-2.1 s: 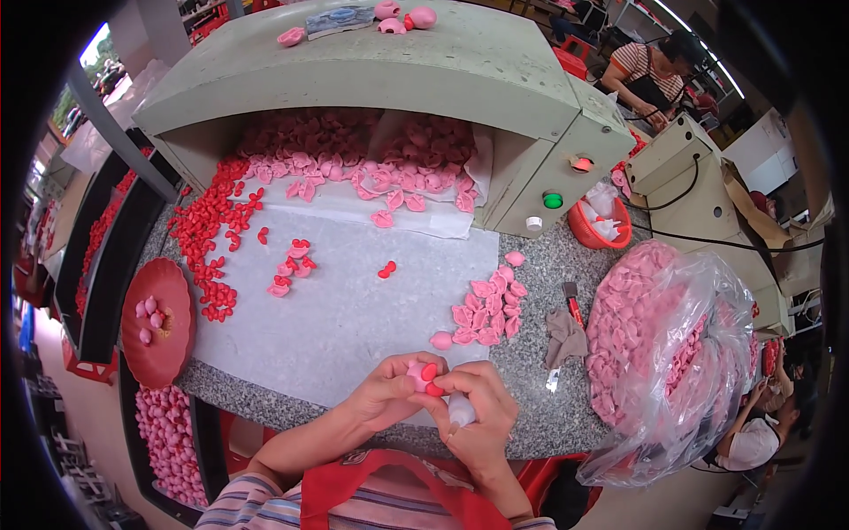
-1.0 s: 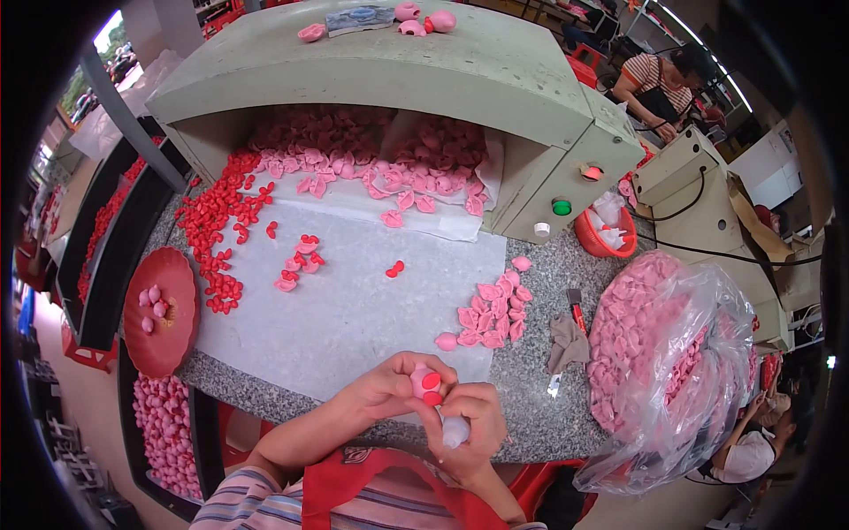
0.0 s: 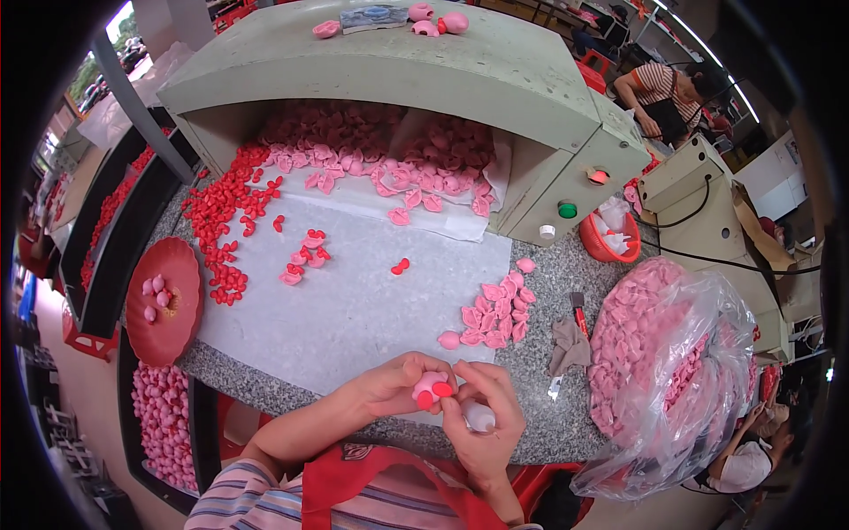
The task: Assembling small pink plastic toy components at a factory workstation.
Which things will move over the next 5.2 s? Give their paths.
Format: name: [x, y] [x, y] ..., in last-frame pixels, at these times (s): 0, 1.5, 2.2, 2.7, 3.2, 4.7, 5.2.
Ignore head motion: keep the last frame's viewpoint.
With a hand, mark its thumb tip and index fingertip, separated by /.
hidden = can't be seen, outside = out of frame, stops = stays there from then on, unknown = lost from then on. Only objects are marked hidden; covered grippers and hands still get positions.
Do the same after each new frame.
translucent glue bottle: [479, 417] [489, 389] [486, 384] [475, 389] [455, 382] [458, 375] [492, 378]
pink toy with red feet: [431, 390] [453, 361] [453, 368] [438, 371] [399, 347] [154, 297] [154, 297]
pink half shell with red feet: [292, 274] [292, 274] [292, 274] [292, 274] [292, 274] [425, 338] [433, 332]
left hand: [402, 365]/[459, 384] [437, 356]/[452, 346] [439, 360]/[451, 351] [423, 371]/[435, 358] [389, 344]/[404, 327] [417, 360]/[426, 316] [404, 315]/[446, 317]
right hand: [448, 399]/[460, 367] [461, 368]/[469, 353] [433, 382]/[459, 355] [419, 386]/[448, 358] [411, 367]/[427, 348] [423, 359]/[438, 329] [474, 390]/[508, 347]

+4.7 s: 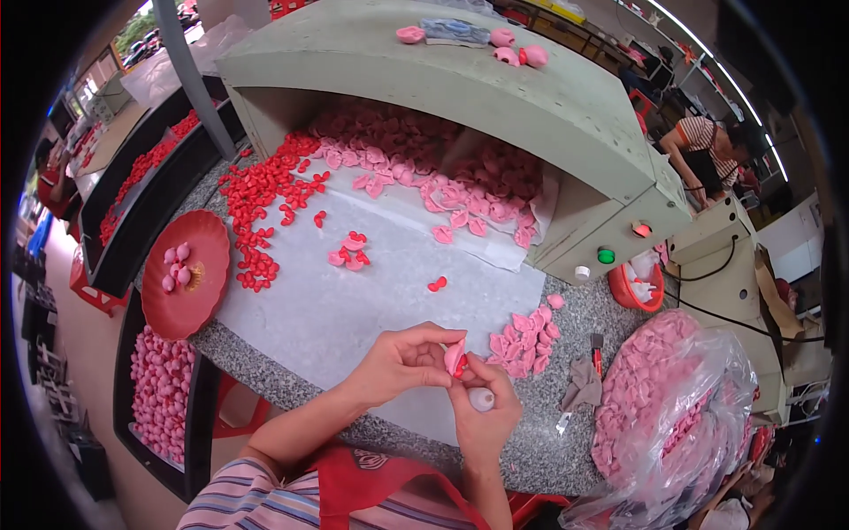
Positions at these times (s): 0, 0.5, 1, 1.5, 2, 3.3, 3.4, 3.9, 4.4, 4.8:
translucent glue bottle: [482, 399] [514, 407] [507, 450] [499, 449] [500, 450] [514, 449] stops
pink half shell with red feet: [456, 359] [467, 354] [477, 376] [474, 376] [476, 381] [472, 383] [470, 382] [467, 376] stops
left hand: [446, 379]/[461, 338] [442, 335]/[479, 342] [456, 357]/[484, 355] [452, 358]/[480, 353] [455, 358]/[482, 359] [450, 365]/[475, 357] [448, 363]/[473, 356] [443, 358]/[468, 349] [439, 354]/[467, 348] [439, 354]/[462, 343]
right hand: [450, 379]/[469, 353] [496, 415]/[535, 380] [485, 439]/[513, 425] [479, 436]/[501, 423] [485, 440]/[503, 425] [496, 436]/[519, 424] [497, 435]/[520, 423] [505, 435]/[526, 422] [503, 434]/[524, 421] [496, 433]/[518, 420]

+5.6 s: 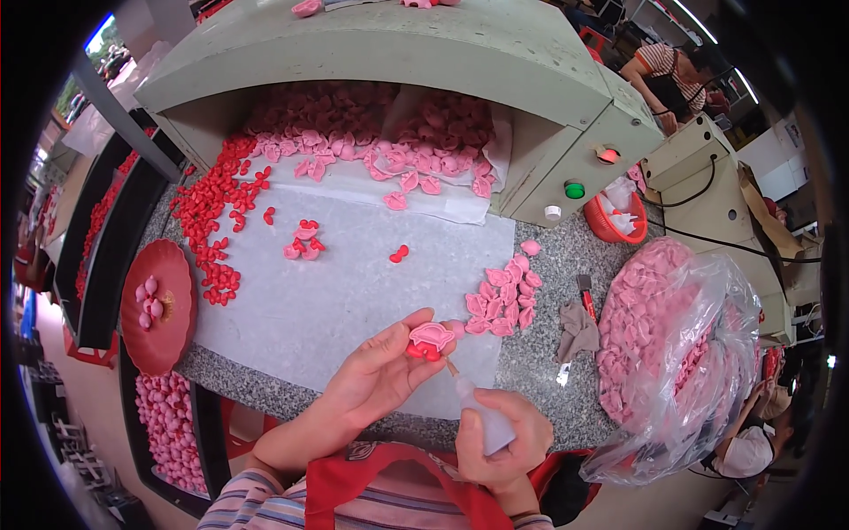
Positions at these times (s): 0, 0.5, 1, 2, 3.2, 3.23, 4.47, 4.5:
translucent glue bottle: [487, 420] [478, 430] [484, 432] [480, 430] [554, 342] [547, 336] [497, 417] [497, 417]
pink half shell with red feet: [430, 341] [431, 341] [433, 343] [436, 349] [445, 347] [444, 348] [457, 368] [457, 368]
pink half shell: [527, 317] [527, 317] [527, 317] [527, 317] [527, 317] [527, 317] [466, 376] [466, 376]
left hand: [399, 323]/[427, 310] [400, 327]/[430, 312] [403, 329]/[430, 314] [409, 340]/[436, 321] [415, 329]/[440, 323] [420, 332]/[445, 326] [438, 363]/[459, 345] [440, 364]/[460, 346]
right hand: [466, 410]/[486, 393] [458, 419]/[479, 401] [460, 423]/[481, 404] [456, 421]/[477, 403] [540, 338]/[548, 327] [534, 330]/[543, 320] [465, 388]/[480, 367] [464, 389]/[480, 368]

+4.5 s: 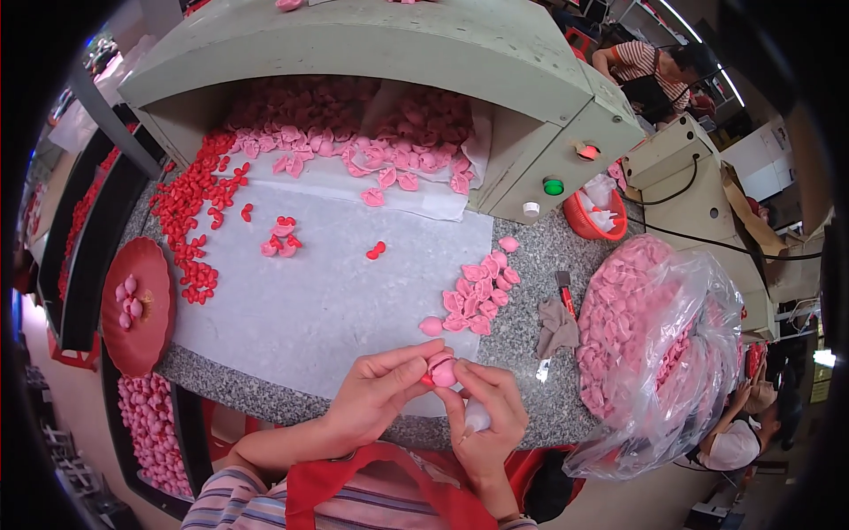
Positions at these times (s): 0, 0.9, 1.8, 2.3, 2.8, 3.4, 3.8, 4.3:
translucent glue bottle: [476, 415] [460, 437] [475, 415] [471, 412] [472, 389] [473, 395] [474, 380] [474, 397]
pink half shell with red feet: [435, 366] [430, 383] [432, 390] [427, 384] [423, 361] [417, 367] [424, 391] [419, 409]
pink half shell: [444, 374] [438, 383] [434, 392] [430, 384] [420, 358] [410, 366] [416, 390] hidden
left hand: [418, 362]/[438, 343] [428, 403]/[438, 357] [418, 401]/[430, 378] [417, 391]/[425, 370] [418, 376]/[432, 329] [397, 370]/[426, 349] [397, 375]/[440, 372] [412, 390]/[446, 374]
right hand: [443, 387]/[459, 365] [436, 399]/[452, 385] [423, 414]/[446, 383] [423, 406]/[445, 380] [416, 395]/[430, 355] [424, 387]/[436, 357] [432, 395]/[415, 359] [430, 415]/[426, 391]

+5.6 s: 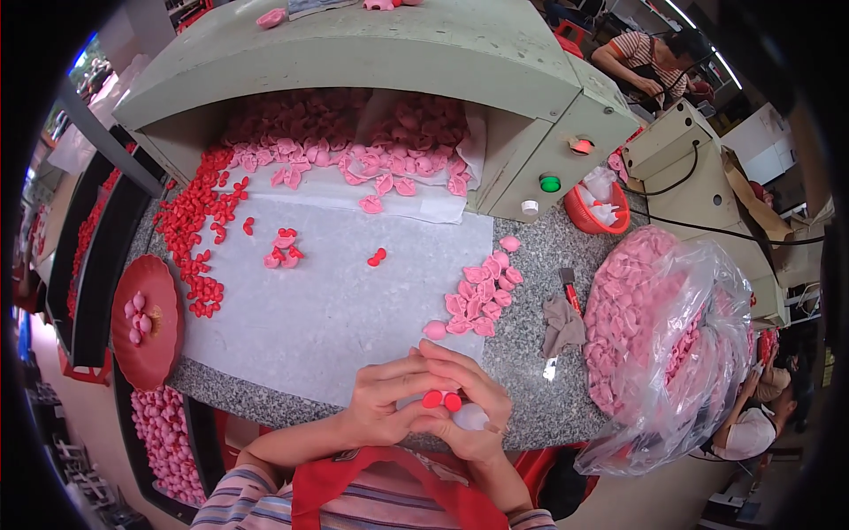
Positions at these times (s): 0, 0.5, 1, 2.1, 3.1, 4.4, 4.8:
translucent glue bottle: [471, 417] [471, 418] [487, 405] [491, 400] [496, 393] [463, 410] [480, 407]
pink half shell with red feet: [440, 400] [442, 400] [453, 392] [441, 381] [453, 385] [421, 383] [414, 386]
left hand: [442, 402]/[449, 381] [441, 402]/[449, 383] [446, 397]/[460, 376] [437, 393]/[443, 354] [435, 391]/[451, 367] [424, 386]/[436, 358] [409, 380]/[431, 361]
right hand: [410, 428]/[430, 361] [411, 427]/[430, 365] [435, 424]/[443, 356] [443, 408]/[448, 351] [455, 393]/[459, 363] [413, 399]/[440, 342] [426, 392]/[444, 379]

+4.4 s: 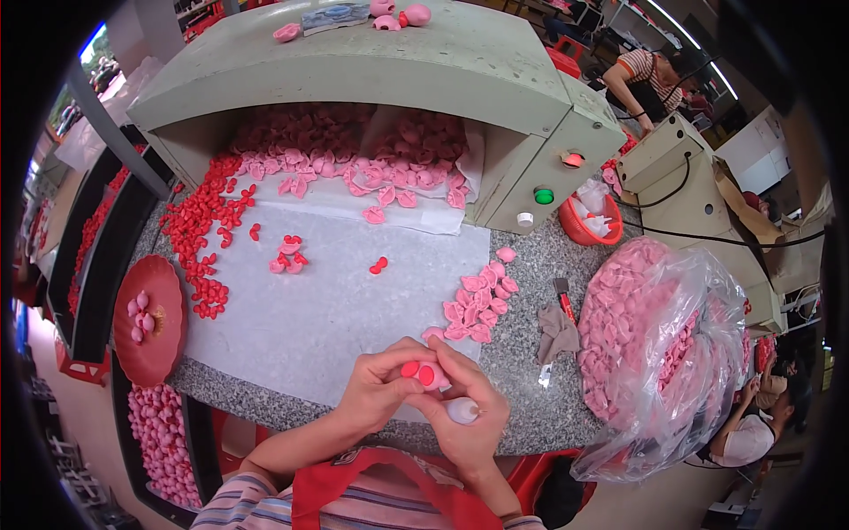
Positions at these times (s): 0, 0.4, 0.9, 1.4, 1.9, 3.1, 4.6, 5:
translucent glue bottle: [462, 409] [478, 407] [495, 396] [477, 411] [419, 352] [440, 389] [488, 423] [469, 429]
pink half shell with red feet: [423, 375] [417, 377] [430, 376] [418, 381] [271, 310] [137, 322] stops
pink half shell: [432, 376] [426, 378] [422, 377] [412, 377] [264, 305] [137, 322] stops
pink half shell with red feet: [296, 264] [296, 264] [296, 264] [296, 264] [296, 264] [389, 358] [428, 348] [425, 352]
left hand: [424, 386]/[436, 359] [410, 379]/[431, 362] [427, 384]/[434, 353] [419, 385]/[430, 367] [287, 315]/[288, 307] [382, 375]/[383, 363] [400, 334]/[433, 323] [398, 339]/[433, 328]
right hand: [413, 399]/[440, 344] [426, 392]/[443, 379] [445, 385]/[451, 365] [424, 392]/[443, 369] [384, 347]/[394, 312] [395, 384]/[394, 351] [469, 418]/[494, 397] [455, 419]/[465, 404]

